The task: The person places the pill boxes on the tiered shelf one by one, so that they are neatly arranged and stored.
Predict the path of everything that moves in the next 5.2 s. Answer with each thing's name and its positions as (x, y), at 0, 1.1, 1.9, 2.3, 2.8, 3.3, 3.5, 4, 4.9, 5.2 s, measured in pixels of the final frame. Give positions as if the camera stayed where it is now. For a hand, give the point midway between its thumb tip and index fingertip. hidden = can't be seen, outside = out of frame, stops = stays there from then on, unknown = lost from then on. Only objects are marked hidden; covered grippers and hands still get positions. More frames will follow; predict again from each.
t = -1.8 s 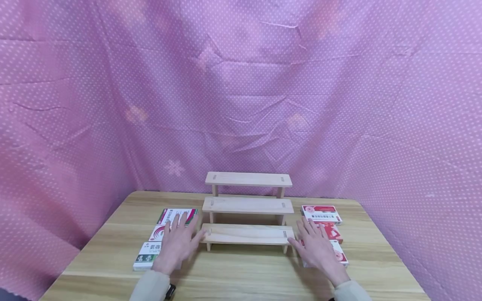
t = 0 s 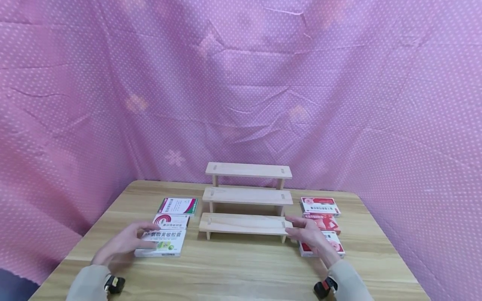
white pill box with green picture strip: (160, 242) (160, 240) (172, 217) (179, 206) (190, 199) (212, 185) (218, 183) (233, 175) (257, 171) (260, 169)
left hand: (155, 237) (146, 239) (157, 215) (164, 206) (173, 200) (194, 186) (201, 183) (215, 176) (239, 171) (242, 169)

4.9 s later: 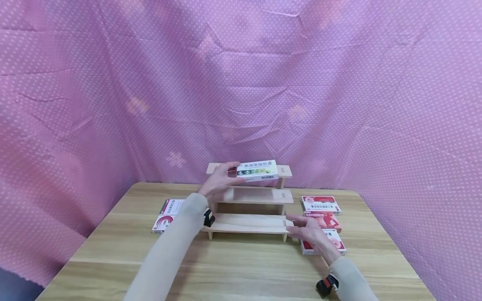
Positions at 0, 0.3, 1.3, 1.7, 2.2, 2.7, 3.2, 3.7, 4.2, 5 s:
white pill box with green picture strip: (257, 171) (260, 168) (265, 169) stops
left hand: (240, 171) (242, 169) (251, 168) (251, 166) (249, 164) (242, 170) (228, 184) (211, 195) (191, 201) (168, 213)

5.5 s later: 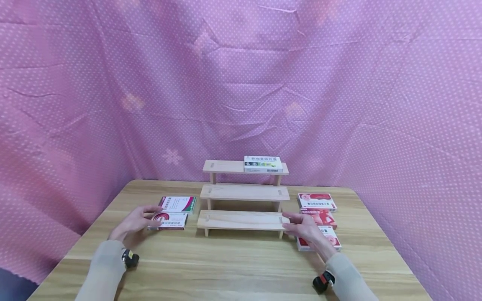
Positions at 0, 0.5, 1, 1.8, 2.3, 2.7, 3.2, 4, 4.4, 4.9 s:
white pill box with red swirl: (168, 222) (168, 222) (168, 224) (169, 222) (169, 215) (172, 202) (184, 186) (206, 169) (218, 166) (224, 163)
left hand: (159, 218) (159, 222) (157, 227) (156, 224) (156, 217) (158, 206) (171, 191) (193, 176) (205, 171) (213, 169)

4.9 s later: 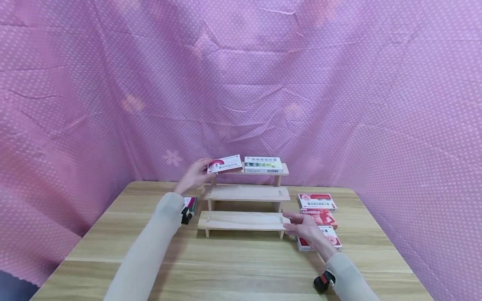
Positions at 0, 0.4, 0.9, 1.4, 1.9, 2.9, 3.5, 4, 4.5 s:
left hand: (214, 170) (214, 171) (214, 165) (213, 165) (213, 165) (201, 173) (187, 193) (176, 203) (172, 208)

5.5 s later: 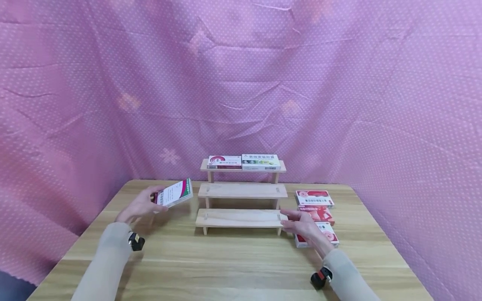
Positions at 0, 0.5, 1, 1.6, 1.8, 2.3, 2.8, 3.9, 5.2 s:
white pill box with magenta and green ends: (173, 194) (183, 189) (190, 189) (201, 190) (205, 189) (215, 190) (221, 189) stops
left hand: (163, 199) (172, 194) (179, 194) (189, 193) (194, 192) (203, 191) (207, 188) (208, 184) (207, 184)

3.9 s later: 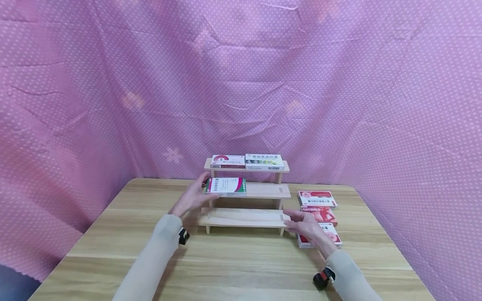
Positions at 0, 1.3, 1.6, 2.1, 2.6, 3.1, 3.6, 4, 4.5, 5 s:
left hand: (212, 184) (210, 184) (211, 184) (211, 185) (206, 183) (200, 198) (198, 212) stops
right hand: (281, 217) (281, 218) (281, 218) (280, 217) (281, 219) (293, 223) (316, 223) (322, 225) (324, 228) (322, 232)

